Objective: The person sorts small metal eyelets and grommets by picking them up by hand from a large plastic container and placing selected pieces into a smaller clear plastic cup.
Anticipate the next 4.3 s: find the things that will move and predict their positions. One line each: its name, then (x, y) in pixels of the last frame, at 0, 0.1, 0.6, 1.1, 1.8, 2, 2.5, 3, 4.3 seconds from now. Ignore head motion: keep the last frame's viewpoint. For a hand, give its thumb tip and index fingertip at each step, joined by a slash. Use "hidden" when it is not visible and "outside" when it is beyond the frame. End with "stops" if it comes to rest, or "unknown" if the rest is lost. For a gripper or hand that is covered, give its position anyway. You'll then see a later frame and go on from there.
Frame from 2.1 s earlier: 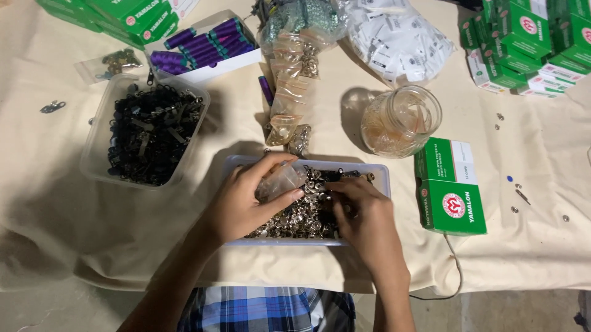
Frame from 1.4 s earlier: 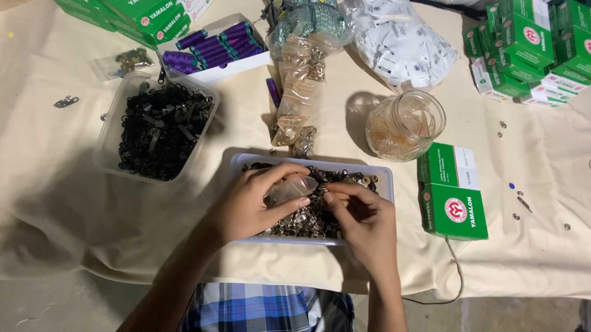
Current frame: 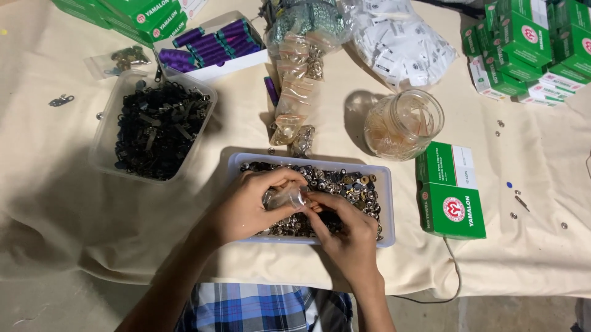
small clear plastic bag: (284, 196) (285, 196) (284, 196) (283, 195) (275, 181) (277, 183) (276, 184) (274, 183) (273, 202)
left hand: (298, 208)/(304, 186) (299, 210)/(304, 187) (298, 207)/(300, 194) (300, 205)/(303, 194) (296, 189)/(296, 170) (301, 197)/(299, 173) (298, 191)/(296, 175) (296, 193)/(297, 172) (294, 213)/(296, 201)
right hand: (304, 212)/(309, 197) (304, 213)/(311, 199) (308, 213)/(312, 203) (314, 211)/(329, 201) (313, 214)/(304, 212) (302, 222)/(298, 213) (289, 224)/(288, 219) (283, 231)/(284, 220) (292, 202)/(292, 207)

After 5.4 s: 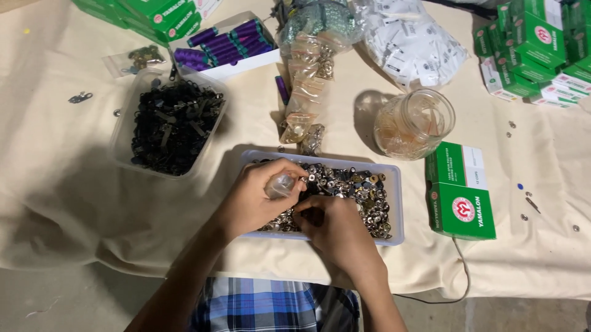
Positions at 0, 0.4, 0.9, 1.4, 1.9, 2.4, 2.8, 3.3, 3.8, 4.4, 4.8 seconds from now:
small clear plastic bag: (281, 185) (281, 187) (284, 189) (283, 190) (284, 188) (289, 192) (294, 192) (294, 195) (299, 193) (299, 193) (289, 174)
small metal eyelet: hidden (304, 199) (309, 190) (308, 192) (314, 194) (312, 192) (316, 189) (307, 197) hidden hidden hidden
left hand: (304, 188)/(304, 182) (299, 195)/(305, 182) (302, 203)/(309, 186) (307, 205)/(308, 188) (307, 207)/(308, 192) (307, 202)/(311, 194) (313, 200)/(321, 185) (308, 210)/(319, 179) (317, 217)/(319, 171) (309, 212)/(315, 179) (310, 189)/(301, 160)
right hand: (295, 220)/(292, 214) (309, 208)/(306, 200) (314, 201)/(313, 189) (311, 207)/(314, 192) (311, 207)/(316, 191) (313, 193)/(301, 193) (318, 192)/(306, 196) (312, 201)/(306, 193) (344, 187)/(330, 173) (325, 198)/(331, 165) (332, 204)/(330, 190)

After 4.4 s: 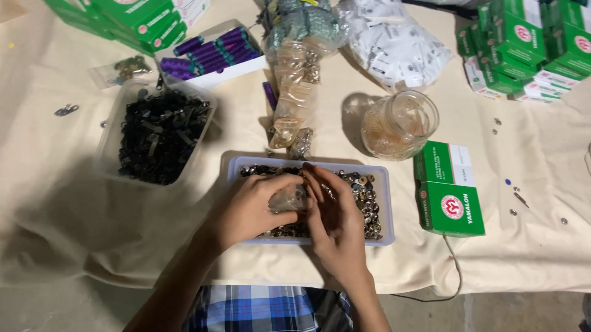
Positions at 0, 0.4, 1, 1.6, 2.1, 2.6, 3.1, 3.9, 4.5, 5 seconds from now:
small clear plastic bag: (288, 198) (276, 180) (283, 188) (285, 189) (285, 189) (284, 191) (285, 190) (288, 197) (286, 194) (281, 184)
left hand: (298, 217)/(304, 183) (297, 194)/(288, 166) (299, 200)/(302, 174) (299, 202)/(304, 175) (299, 204)/(304, 176) (300, 204)/(304, 179) (299, 205)/(303, 179) (302, 219)/(308, 183) (306, 212)/(304, 183) (299, 198)/(301, 157)
right hand: (311, 203)/(316, 170) (320, 208)/(319, 194) (331, 203)/(326, 193) (317, 199)/(313, 194) (334, 203)/(330, 194) (325, 211)/(323, 203) (327, 209)/(320, 202) (326, 199)/(326, 191) (351, 200)/(341, 179) (338, 198)/(337, 188)

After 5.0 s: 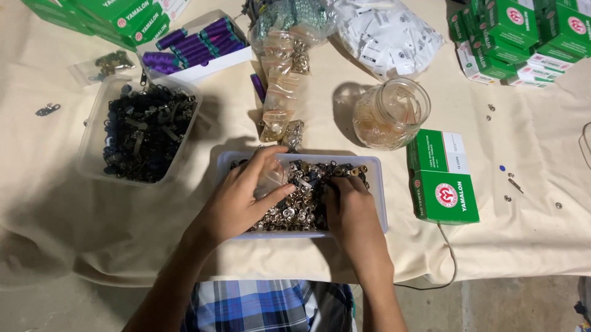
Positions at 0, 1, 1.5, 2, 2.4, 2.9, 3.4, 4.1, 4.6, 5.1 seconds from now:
small clear plastic bag: (270, 178) (278, 183) (271, 180) (278, 183) (278, 190) (277, 191) (273, 191) (271, 188) (273, 191) (276, 197)
left hand: (288, 192)/(289, 150) (291, 204)/(295, 159) (284, 193)/(287, 157) (289, 196)/(292, 175) (288, 204)/(295, 182) (284, 197)/(293, 179) (284, 199)/(294, 180) (286, 198)/(294, 180) (294, 204)/(289, 189) (295, 217)/(298, 187)
right hand: (330, 190)/(329, 180) (330, 178)/(327, 177) (325, 189)/(325, 176) (286, 223)/(321, 182) (297, 200)/(311, 178) (299, 196)/(297, 180) (299, 197)/(296, 181) (296, 195)/(294, 186) (298, 201)/(294, 194) (301, 200)/(292, 184)

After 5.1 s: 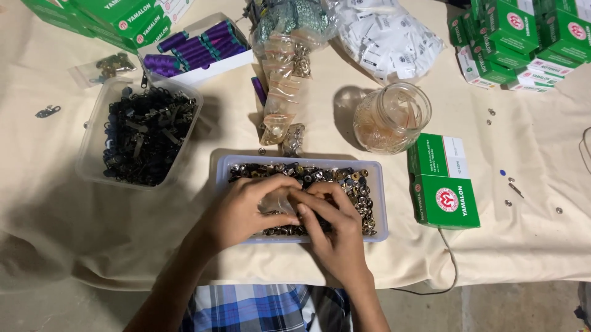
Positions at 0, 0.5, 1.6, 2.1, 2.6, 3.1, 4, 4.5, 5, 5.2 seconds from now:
small clear plastic bag: (276, 202) (264, 178) (270, 178) (272, 182) (271, 175) (279, 181) (274, 179) (276, 196) (266, 194) (267, 195)
left hand: (295, 223)/(298, 192) (280, 186)/(276, 152) (279, 180)/(280, 139) (282, 186)/(293, 151) (283, 186)/(281, 152) (288, 192)/(294, 171) (284, 187)/(291, 161) (286, 203)/(296, 189) stops
right hand: (302, 206)/(293, 189) (292, 214)/(293, 203) (317, 191)/(317, 171) (305, 201)/(303, 184) (308, 200)/(301, 183) (299, 201)/(297, 190) (296, 201)/(293, 195) (302, 198)/(306, 185) (291, 202)/(292, 189) (297, 200)/(293, 188)

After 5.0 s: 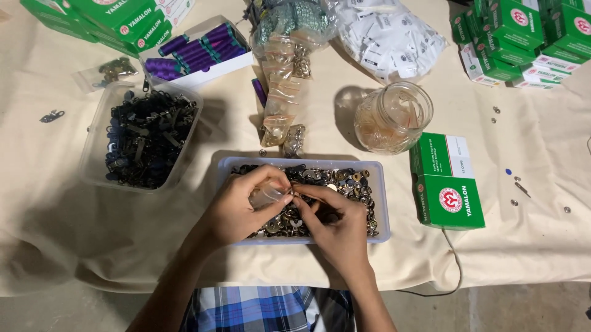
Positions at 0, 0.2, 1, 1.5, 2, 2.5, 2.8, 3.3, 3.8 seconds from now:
small clear plastic bag: (266, 194) (267, 194) (282, 201) (247, 166) (238, 157) (225, 165) (242, 171) (216, 168) (221, 166)
small metal eyelet: (292, 192) (294, 192) (300, 201) hidden hidden hidden hidden hidden hidden
left hand: (287, 200)/(292, 187) (288, 202)/(292, 187) (296, 221)/(303, 183) (260, 167)/(277, 174) (248, 169)/(243, 133) (230, 164)/(243, 147) (258, 177)/(259, 163) (216, 161)/(238, 146) (209, 157)/(237, 140)
right hand: (291, 202)/(292, 188) (297, 199)/(293, 187) (303, 202)/(299, 197) (311, 189)/(305, 182) (300, 191)/(299, 185) (250, 216)/(259, 183) (264, 206)/(263, 194) (253, 208)/(251, 195) (278, 200)/(276, 185)

